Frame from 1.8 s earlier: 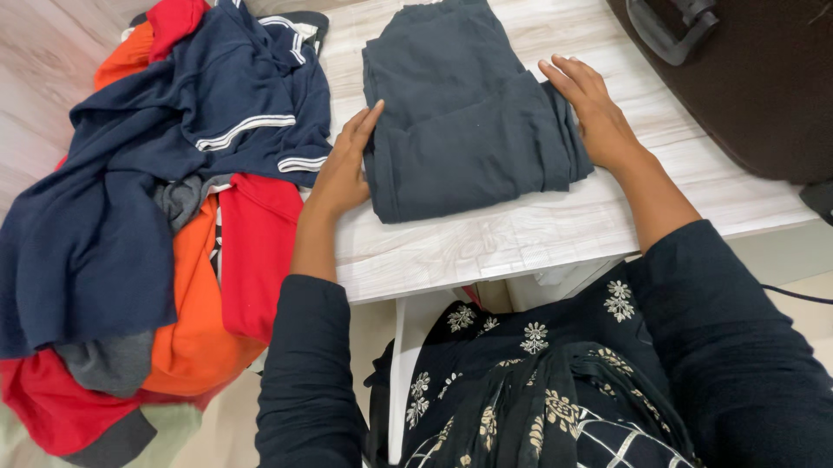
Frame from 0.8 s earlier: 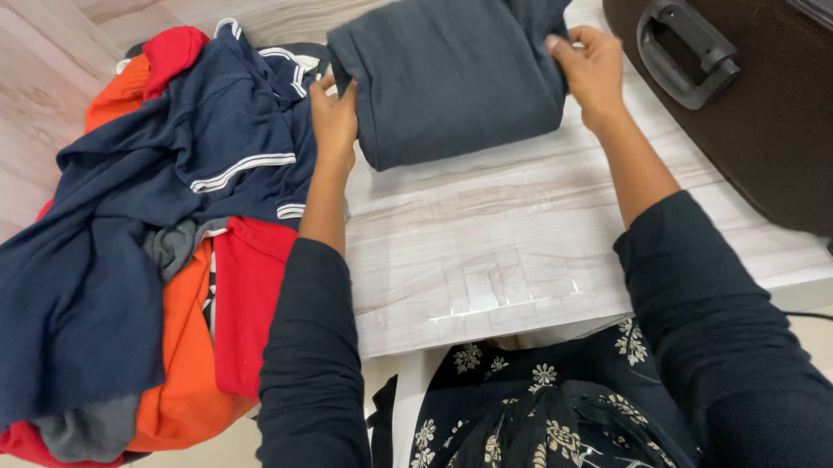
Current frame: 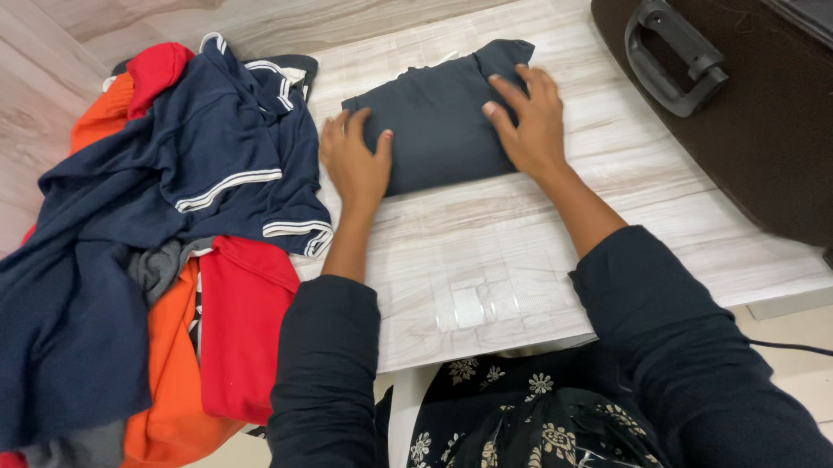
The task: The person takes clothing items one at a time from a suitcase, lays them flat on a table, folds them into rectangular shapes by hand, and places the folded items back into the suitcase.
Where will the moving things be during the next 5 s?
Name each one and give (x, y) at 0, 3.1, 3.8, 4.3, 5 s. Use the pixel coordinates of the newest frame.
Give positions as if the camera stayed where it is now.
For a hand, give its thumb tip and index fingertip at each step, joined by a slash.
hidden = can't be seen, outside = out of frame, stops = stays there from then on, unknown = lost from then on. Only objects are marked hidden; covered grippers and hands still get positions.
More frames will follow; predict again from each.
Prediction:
navy polo shirt with white trim: (150, 192) (150, 192) (172, 230) (177, 217) (189, 214)
left hand: (392, 133)/(366, 112) (522, 148)/(521, 130) (291, 191)/(243, 159) (288, 140)/(274, 138) (314, 182)/(293, 148)

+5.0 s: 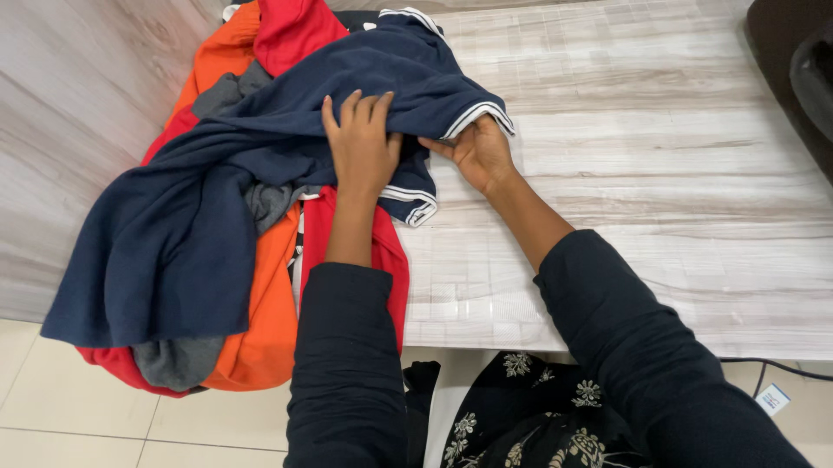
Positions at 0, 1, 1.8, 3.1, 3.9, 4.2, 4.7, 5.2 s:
navy polo shirt with white trim: (267, 140) (522, 239) (598, 227) (575, 203) (591, 211) (615, 200) (601, 208) (578, 205)
left hand: (395, 134)/(385, 94) (633, 352)/(650, 321) (453, 113)/(438, 102) (444, 30)/outside (495, 158)/(485, 121) (442, 125)/(446, 100) (527, 220)/(512, 162) (380, 193)/(400, 166)
right hand: (475, 100)/(447, 94) (662, 95)/(658, 76) (694, 80)/(722, 48) unknown

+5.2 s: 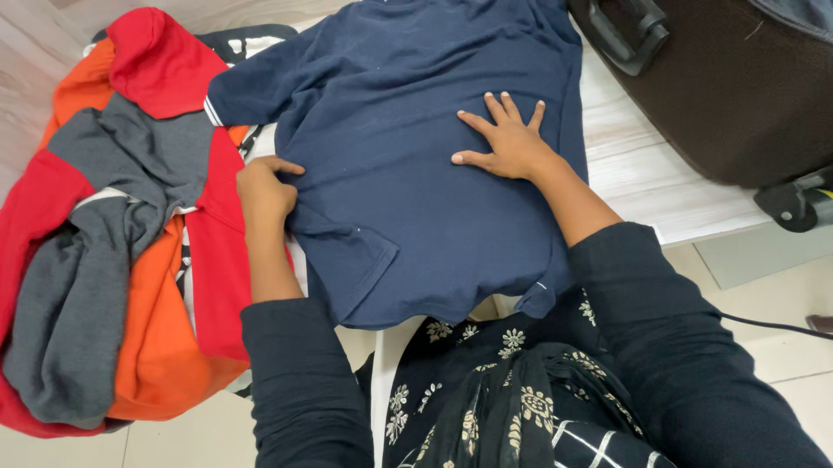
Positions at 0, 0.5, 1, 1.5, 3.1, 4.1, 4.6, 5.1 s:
navy polo shirt with white trim: (429, 156) (426, 171) (431, 156) (432, 158) (399, 147) (423, 167) (422, 175) (416, 164)
left hand: (286, 192)/(300, 165) (374, 216)/(361, 179) (478, 203)/(455, 193) (563, 229)/(544, 211) (509, 247)/(525, 238) (491, 185)/(485, 141) (474, 196)/(478, 156) (485, 249)/(480, 194)
right hand: (454, 165)/(463, 115) (461, 186)/(456, 139) (502, 90)/(502, 80) (542, 40)/(547, 34) unknown

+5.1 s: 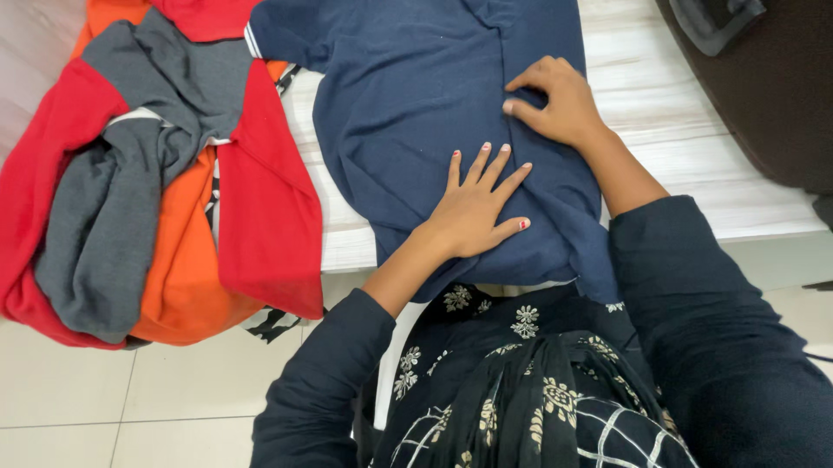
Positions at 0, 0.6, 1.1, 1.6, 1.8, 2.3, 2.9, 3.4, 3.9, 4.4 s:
navy polo shirt with white trim: (462, 124) (463, 131) (485, 109) (471, 100) (488, 128) (482, 124) (494, 124) (492, 117) (498, 105) (486, 121)
left hand: (525, 222)/(528, 164) (401, 169)/(365, 125) (397, 221)/(389, 201) (479, 207)/(483, 181) (479, 187)/(468, 155) (456, 209)/(467, 167) (471, 200)/(466, 149) (452, 246)/(456, 229) (506, 222)/(496, 216) (475, 212)/(478, 205)
right hand: (514, 98)/(520, 77) (403, 60)/(415, 54) (306, 70)/(306, 37) unknown

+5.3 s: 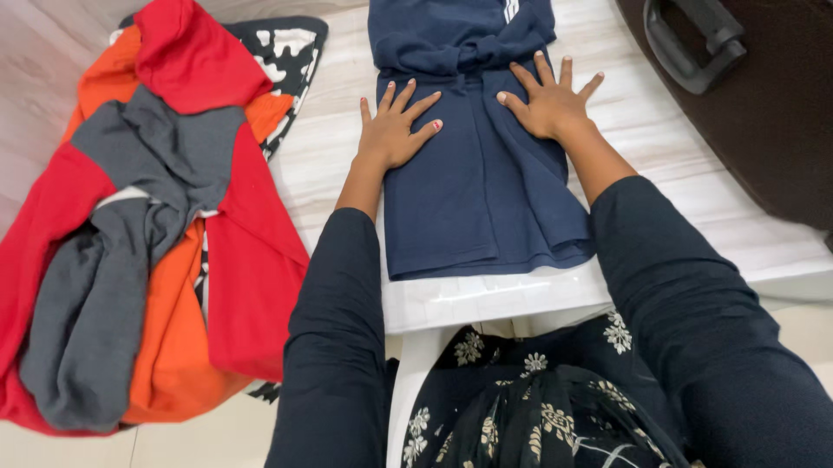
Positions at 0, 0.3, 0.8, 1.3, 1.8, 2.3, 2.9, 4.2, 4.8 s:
navy polo shirt with white trim: (471, 124) (471, 119) (466, 103) (460, 121) (462, 116) (476, 158) (466, 78) (469, 92) (475, 121)
left hand: (442, 126)/(437, 96) (410, 101)/(408, 85) (464, 170)/(456, 130) (348, 173)/(374, 142) (376, 199)/(416, 157) (418, 252)/(426, 247) (364, 15)/(378, 28) (396, 164)/(405, 137) (392, 180)/(400, 153)
right hand: (500, 97)/(515, 66) (518, 77)/(527, 70) (503, 163)/(497, 119) (550, 140)/(522, 123) (541, 193)/(499, 138) (546, 219)/(527, 217) outside (559, 121)/(532, 107) (589, 138)/(547, 113)

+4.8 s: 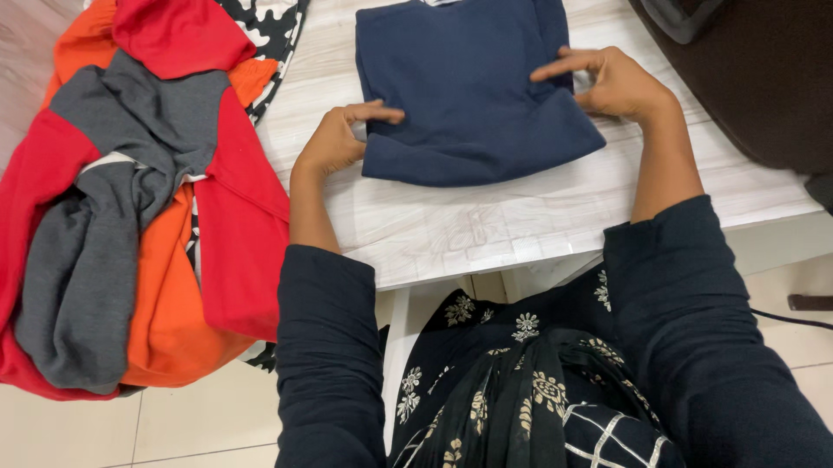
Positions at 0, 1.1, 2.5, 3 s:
navy polo shirt with white trim: (469, 94) (480, 84) (523, 24) (474, 95)
left hand: (389, 154)/(396, 127) (375, 91)/(365, 74) unknown
right hand: (580, 109)/(540, 85) (568, 59)/(577, 71) outside/(627, 13) (535, 84)/(568, 33)

